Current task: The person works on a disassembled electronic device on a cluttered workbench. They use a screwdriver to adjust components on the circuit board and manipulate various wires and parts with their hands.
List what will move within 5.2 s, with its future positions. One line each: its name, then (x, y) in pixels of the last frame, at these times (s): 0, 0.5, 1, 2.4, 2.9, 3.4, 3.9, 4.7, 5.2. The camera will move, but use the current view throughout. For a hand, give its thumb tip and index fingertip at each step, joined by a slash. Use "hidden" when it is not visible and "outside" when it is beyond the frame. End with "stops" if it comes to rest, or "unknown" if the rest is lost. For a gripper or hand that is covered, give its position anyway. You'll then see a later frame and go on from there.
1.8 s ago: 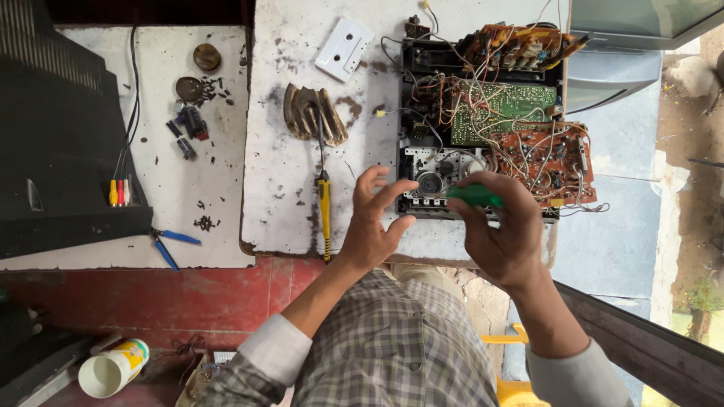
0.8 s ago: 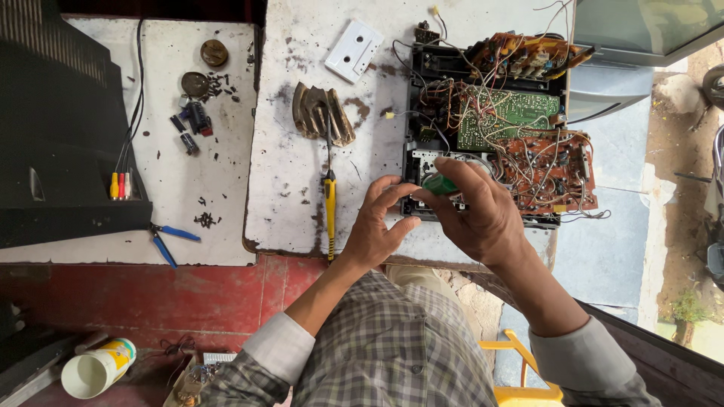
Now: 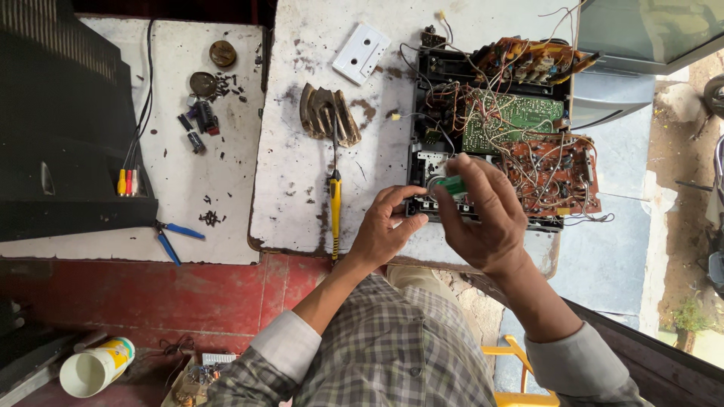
green-handled screwdriver: (447, 185) (450, 192) (444, 190) (447, 188) (457, 192) (462, 192) (457, 186) (454, 189) (518, 154)
left hand: (426, 220)/(424, 193) (424, 221)/(419, 185) (426, 219)/(405, 179) (318, 182)/(313, 183) (405, 209)/(407, 214) (399, 203)/(402, 207) (398, 202)/(401, 207) (400, 200)/(404, 207) (404, 181)/(406, 182)
right hand: (436, 191)/(461, 161) (450, 193)/(473, 166) (444, 197)/(468, 185) (442, 189)/(467, 196) (457, 193)/(490, 202) (440, 187)/(472, 191) (444, 183)/(478, 192) (454, 198)/(479, 192) (512, 163)/(582, 142)

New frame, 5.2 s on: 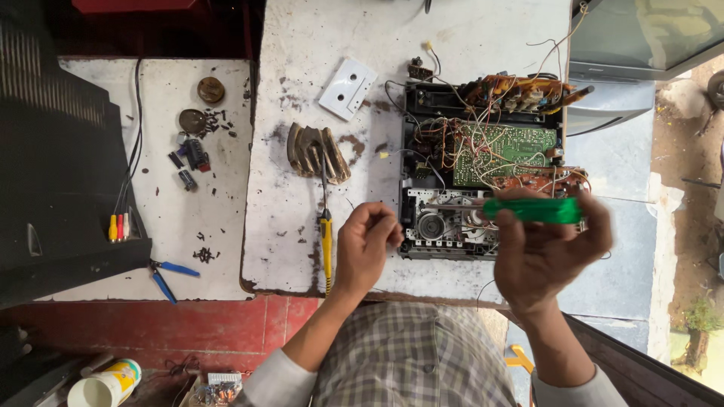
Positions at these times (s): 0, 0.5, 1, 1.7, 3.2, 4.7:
green-handled screwdriver: (503, 209) (504, 195) (501, 198) (485, 188) (447, 179) (439, 177)
left hand: (392, 220)/(395, 220) (415, 202)/(419, 201) (415, 203)/(417, 201) (408, 210)/(397, 181) (413, 208)/(416, 181) (413, 211)/(414, 183)
right hand: (498, 215)/(567, 204) (507, 198)/(578, 186) (503, 199)/(572, 186) (489, 195)/(534, 181) (447, 189)/(470, 165) (438, 180)/(460, 152)

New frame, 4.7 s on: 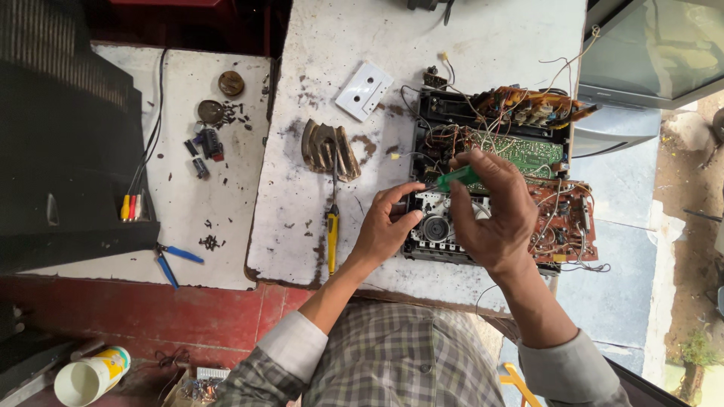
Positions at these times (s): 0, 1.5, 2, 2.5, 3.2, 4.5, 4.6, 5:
green-handled screwdriver: (450, 180) (438, 186) (438, 175) (435, 183) (441, 203) (446, 209) (449, 210) (444, 204)
right hand: (449, 184)/(473, 156) (443, 163)/(462, 171) (444, 153)/(452, 144) (431, 178)/(450, 172) (437, 183)/(461, 192) (453, 193)/(480, 206) (449, 201)/(480, 208) (444, 200)/(476, 208)

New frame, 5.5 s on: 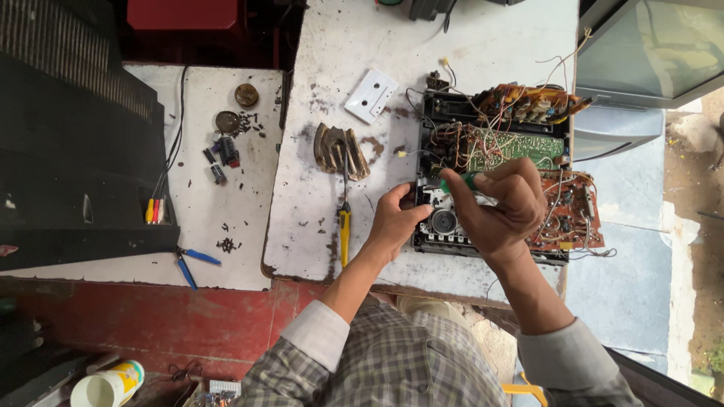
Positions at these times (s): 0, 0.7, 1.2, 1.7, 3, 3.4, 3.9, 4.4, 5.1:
green-handled screwdriver: (454, 183) (447, 176) (450, 181) (446, 176) (528, 227) (597, 257) (592, 328) (612, 330) (624, 317)
left hand: (429, 209)/(428, 194) (430, 210)/(429, 195) (428, 212)/(428, 195) (428, 214)/(419, 197) (306, 227)/(305, 222) (360, 236)/(357, 235) (487, 298)/(487, 293) (499, 294)/(499, 291) (517, 286)/(516, 277)
right hand: (443, 174)/(478, 186) (448, 175)/(473, 183) (452, 167)/(477, 175) (437, 182)/(470, 155) (529, 223)/(588, 220) (604, 256)/(698, 259) (606, 329)/(684, 348) (622, 329)/(703, 350) (636, 318)/(715, 339)

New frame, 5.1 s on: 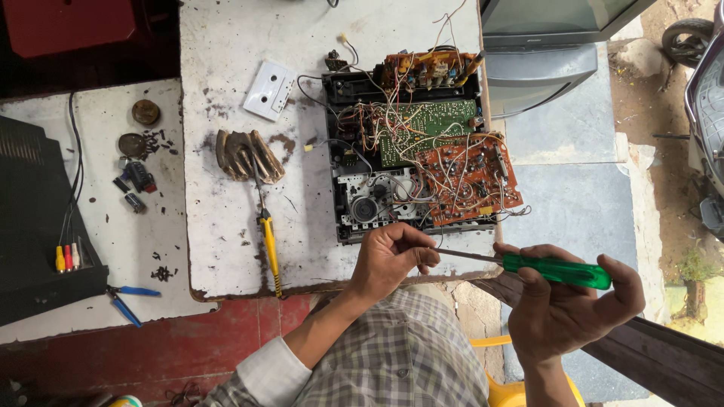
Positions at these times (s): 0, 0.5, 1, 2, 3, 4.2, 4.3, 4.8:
green-handled screwdriver: (520, 263) (502, 223) (457, 203) (449, 201) (457, 204) (437, 203) (434, 200) (427, 199)
left hand: (434, 252)/(433, 243) (433, 245)/(431, 223) (432, 245)/(433, 224) (431, 246)/(433, 225) (431, 249)/(431, 224) (398, 251)/(400, 233) (387, 253)/(388, 238) (359, 256)/(362, 239)
right hand: (532, 261)/(599, 266) (498, 223)/(562, 223) (454, 210)/(475, 184) (447, 207)/(469, 180) (446, 205)/(485, 185) (424, 205)/(448, 196) (421, 208)/(446, 197) (409, 199)/(434, 202)

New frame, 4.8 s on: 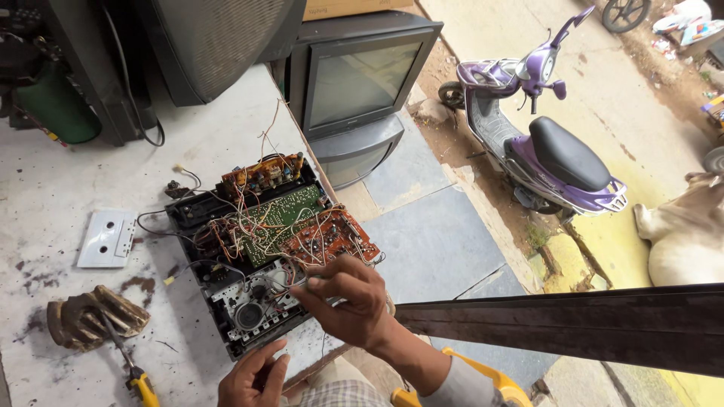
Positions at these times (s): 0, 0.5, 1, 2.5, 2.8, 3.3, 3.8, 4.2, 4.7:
green-handled screwdriver: (313, 286) (341, 267) (331, 279) (324, 276) (331, 276) (340, 274) (334, 276) (343, 274) (343, 274)
left hand: (285, 360)/(282, 342) (257, 362)/(256, 350) (146, 405)/(139, 397) (329, 351)/(330, 328) (321, 324)/(332, 311) (317, 310)/(336, 308) (319, 308)/(334, 307) (320, 307)/(334, 306) (323, 312)/(337, 311)
right hand: (298, 292)/(319, 287) (332, 273)/(348, 268) (335, 264)/(354, 262) (331, 269)/(344, 265) (339, 274)/(355, 270) (342, 268)/(359, 262) (340, 276)/(352, 270) (344, 272)/(359, 265) (350, 266)/(360, 258)

